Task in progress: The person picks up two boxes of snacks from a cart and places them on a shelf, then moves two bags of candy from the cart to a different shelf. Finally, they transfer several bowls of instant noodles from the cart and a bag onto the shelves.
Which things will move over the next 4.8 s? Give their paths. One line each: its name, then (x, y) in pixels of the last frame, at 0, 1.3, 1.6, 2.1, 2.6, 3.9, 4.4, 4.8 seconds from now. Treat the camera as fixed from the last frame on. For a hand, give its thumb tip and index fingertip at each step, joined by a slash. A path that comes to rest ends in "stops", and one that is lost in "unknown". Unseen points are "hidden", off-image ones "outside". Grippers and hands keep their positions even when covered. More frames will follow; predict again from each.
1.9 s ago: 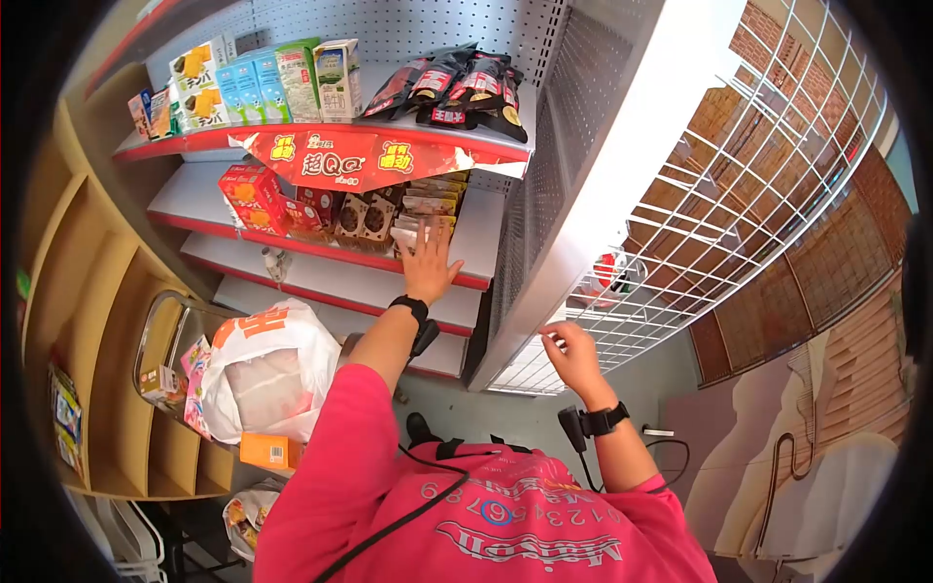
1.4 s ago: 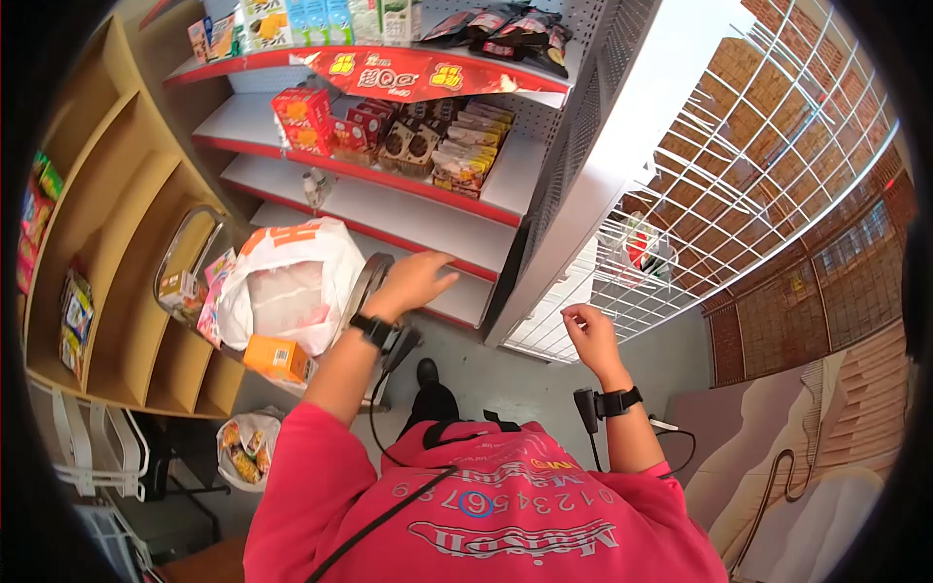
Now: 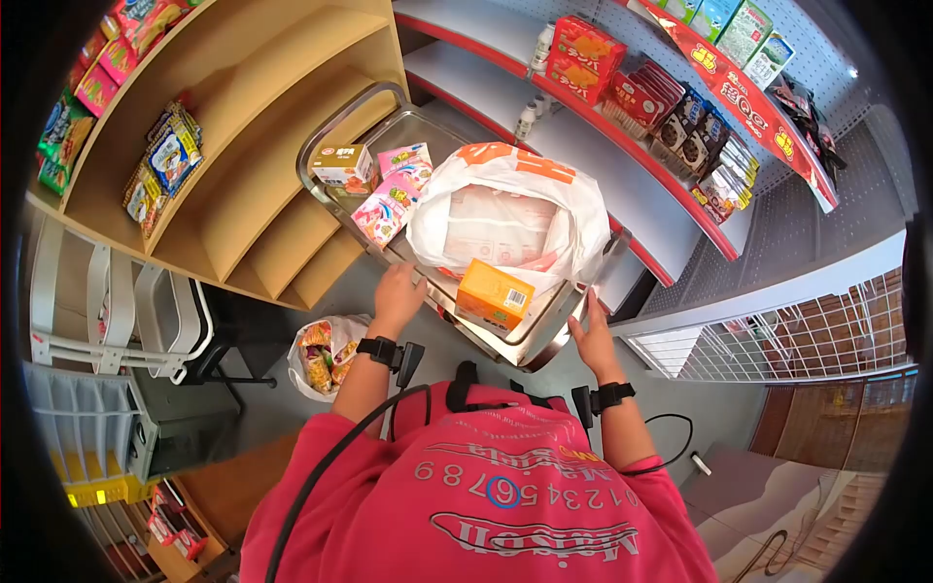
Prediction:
orange snack box: (494, 296) (504, 301) (510, 282) (609, 272) (659, 236) (777, 248) (770, 207) (757, 210)
left hand: (422, 281)/(413, 265) (486, 317)/(497, 273) (497, 293)/(505, 243) (607, 218)/(602, 191) (614, 233)/(636, 261) (657, 277)/(658, 282) (619, 269)/(619, 272) (622, 271)/(620, 275)
right hand: (572, 317)/(594, 286) (574, 322)/(598, 294) (579, 320)/(596, 295) (644, 299)/(651, 256) (699, 261)/(698, 235) (767, 253)/(794, 271) (756, 214)/(779, 224) (738, 234)/(755, 235)

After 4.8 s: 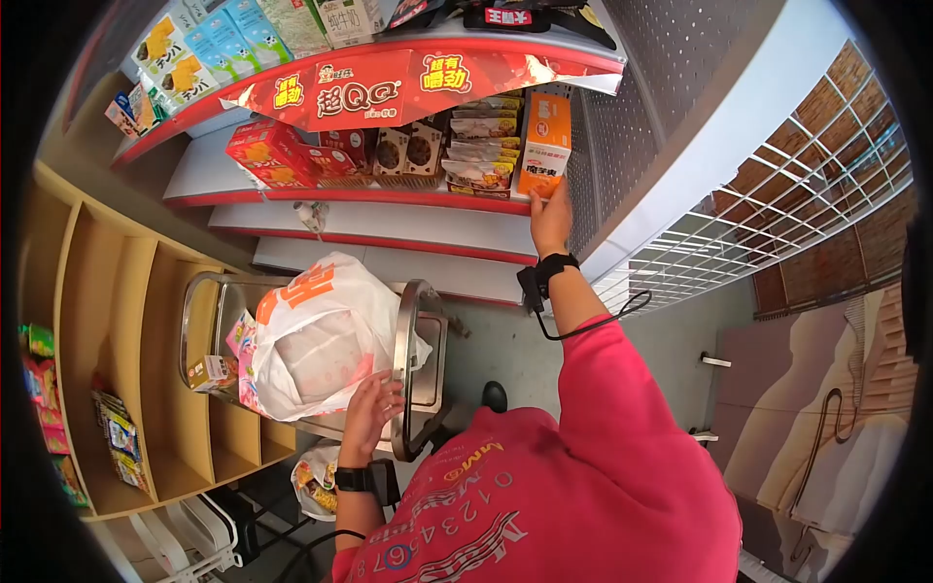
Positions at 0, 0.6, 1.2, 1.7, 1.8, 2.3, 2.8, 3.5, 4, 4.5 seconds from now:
gold and white snack box: (210, 373) (210, 373) (210, 373) (210, 373) (210, 373) (210, 373) (214, 375) (264, 495) (471, 403) (591, 253)
left hand: (375, 382)/(388, 375) (366, 405)/(378, 396) (293, 484)/(301, 478) (343, 561)/(349, 561) (333, 552)/(339, 551) (206, 423)/(190, 409) (198, 394)/(187, 376) (243, 535)/(230, 519) (313, 494)/(301, 476) (328, 456)/(316, 438)
right hand: (536, 194)/(562, 175) (536, 229)/(557, 204) (492, 371)/(494, 370) (424, 386)/(424, 379) (394, 389)/(394, 380) (319, 356)/(318, 347) (282, 342)/(281, 336) (282, 535)/(255, 504) (445, 460)/(490, 443) (549, 301)/(599, 297)

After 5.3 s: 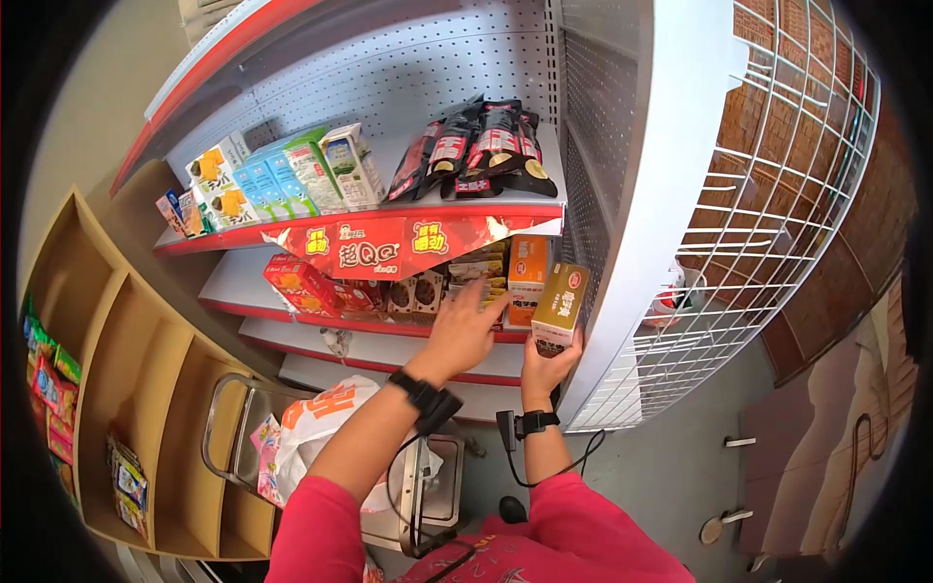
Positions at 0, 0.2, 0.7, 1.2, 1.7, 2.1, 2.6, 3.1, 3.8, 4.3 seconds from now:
gold and white snack box: (560, 308) (558, 295) (559, 278) (558, 280) (557, 278) (555, 281) (554, 281) (554, 283) (549, 284) (545, 284)
left hand: (489, 331)/(508, 293) (522, 305)/(544, 266) (527, 289)/(536, 266) (521, 293)/(531, 272) (528, 290)/(534, 263) (524, 291)/(532, 269) (520, 295)/(530, 274) (521, 297)/(530, 262) stops
right hand: (535, 335)/(578, 328) (536, 327)/(574, 315) (539, 306)/(581, 293) (560, 304)/(572, 294) (583, 293)/(565, 288) (577, 296)/(563, 290) (578, 298)/(564, 292) (588, 308)/(565, 302) (570, 304)/(562, 300) (567, 307)/(561, 299)

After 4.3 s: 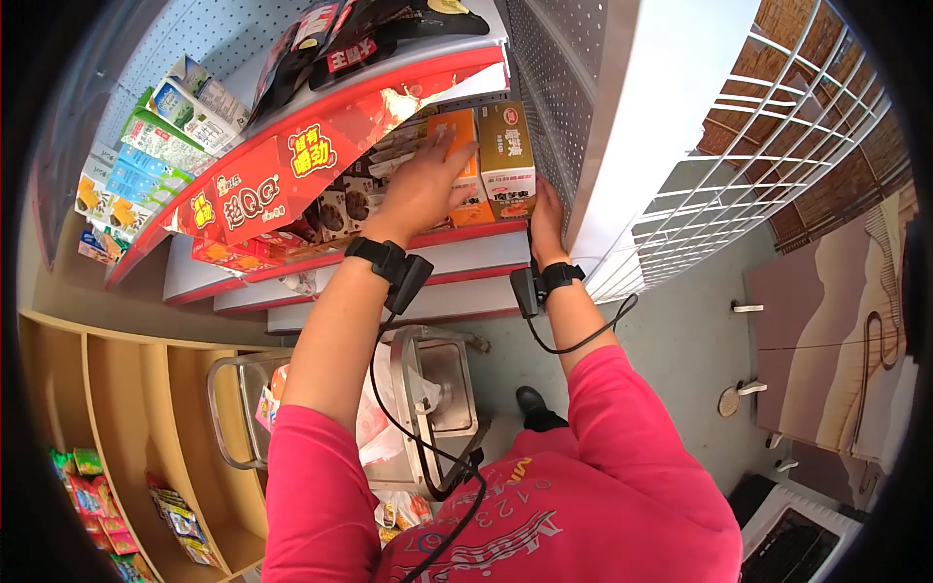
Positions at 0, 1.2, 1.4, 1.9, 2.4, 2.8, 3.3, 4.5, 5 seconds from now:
steel cart: (357, 411) (357, 411) (341, 404) (341, 396) (341, 394) (340, 391) (352, 397) (356, 392) (355, 389)
left hand: (469, 190)/(471, 145) (310, 528)/(310, 528) (354, 563)/(355, 564) (382, 576)/(386, 575) (385, 544)/(387, 543) (385, 546)/(389, 546) (391, 548)/(392, 546) (393, 553)/(397, 553) (352, 542)/(358, 541)
right hand: (541, 183)/(532, 173) (461, 351)/(461, 348) (400, 420)/(413, 394) (402, 455)/(412, 426) (400, 456)/(407, 427) (401, 451)/(408, 423) (397, 449)/(403, 423) (399, 448)/(404, 419) (406, 439)/(408, 412)

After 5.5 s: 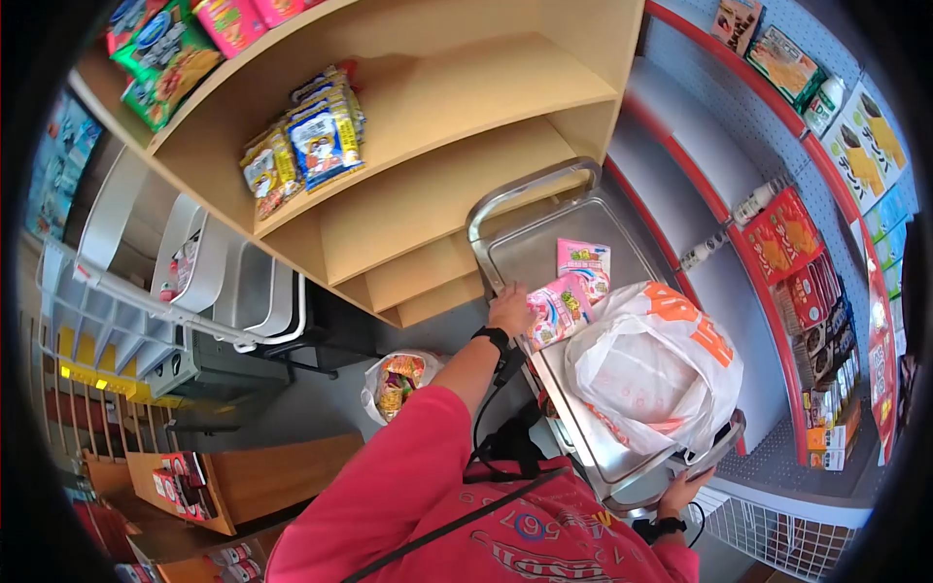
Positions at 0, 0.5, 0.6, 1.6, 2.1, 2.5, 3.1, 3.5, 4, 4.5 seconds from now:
pink candy bag: (555, 310) (552, 314) (546, 303) (571, 254) (608, 236) (638, 252) (602, 250) (570, 277) (576, 302) (629, 309)
pink candy bag: (585, 267) (585, 267) (585, 267) (575, 289) (652, 204) (700, 224) (671, 233) (637, 268) (631, 259) (691, 256)
left hand: (533, 313)/(522, 284) (543, 318)/(540, 300) (542, 301)/(543, 290) (575, 265)/(572, 258) (613, 249)/(615, 230) (653, 267)/(654, 244) (604, 261)/(610, 235) (563, 291)/(578, 269) (564, 309)/(577, 278) (620, 298)/(631, 271)
right hand: (686, 473)/(716, 464) (685, 473)/(715, 465) (686, 472)/(716, 464) (689, 476)/(713, 473) (686, 477)/(711, 474) (681, 475)/(707, 471) (691, 471)/(722, 467) (606, 367)/(652, 345) (560, 334)/(589, 307) (638, 336)/(658, 323)

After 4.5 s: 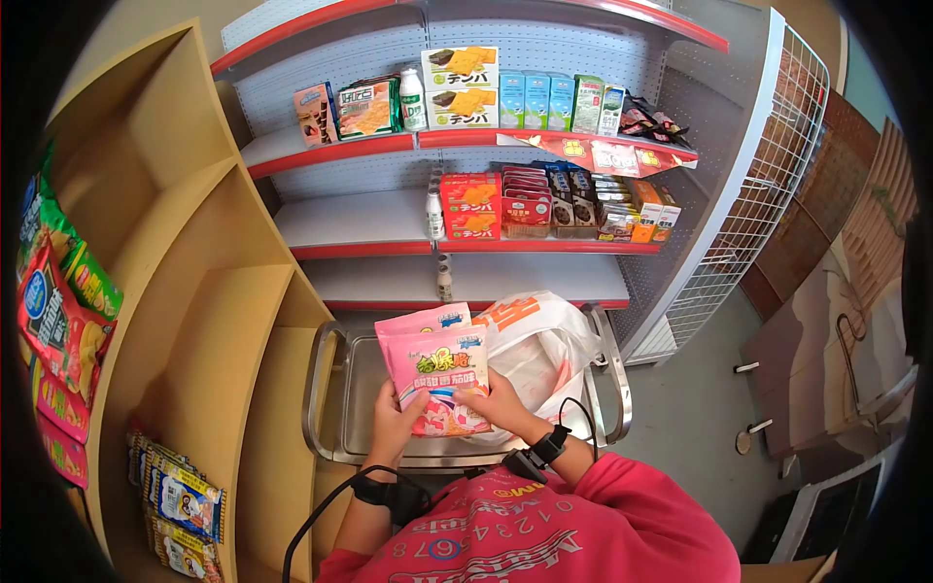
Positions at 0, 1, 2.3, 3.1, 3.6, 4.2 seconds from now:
pink candy bag: (442, 382) (474, 346) (207, 435) (207, 441) (199, 441) (200, 444)
pink candy bag: (426, 321) (461, 291) (164, 427) (167, 429) (166, 424) (181, 419)
white plastic bag with orange print: (536, 354) (536, 354) (536, 354) (536, 354) (536, 354) (511, 367)
left hand: (424, 392)/(411, 372) (475, 371)/(447, 343) (209, 449)/(194, 456) (219, 429)/(199, 422) (221, 433)/(196, 426) (341, 438)/(339, 437)
right hand: (457, 392)/(459, 370) (493, 366)/(497, 333) (399, 395)/(391, 378) (436, 376)/(431, 366) (451, 367)/(446, 361) (548, 371)/(557, 358)

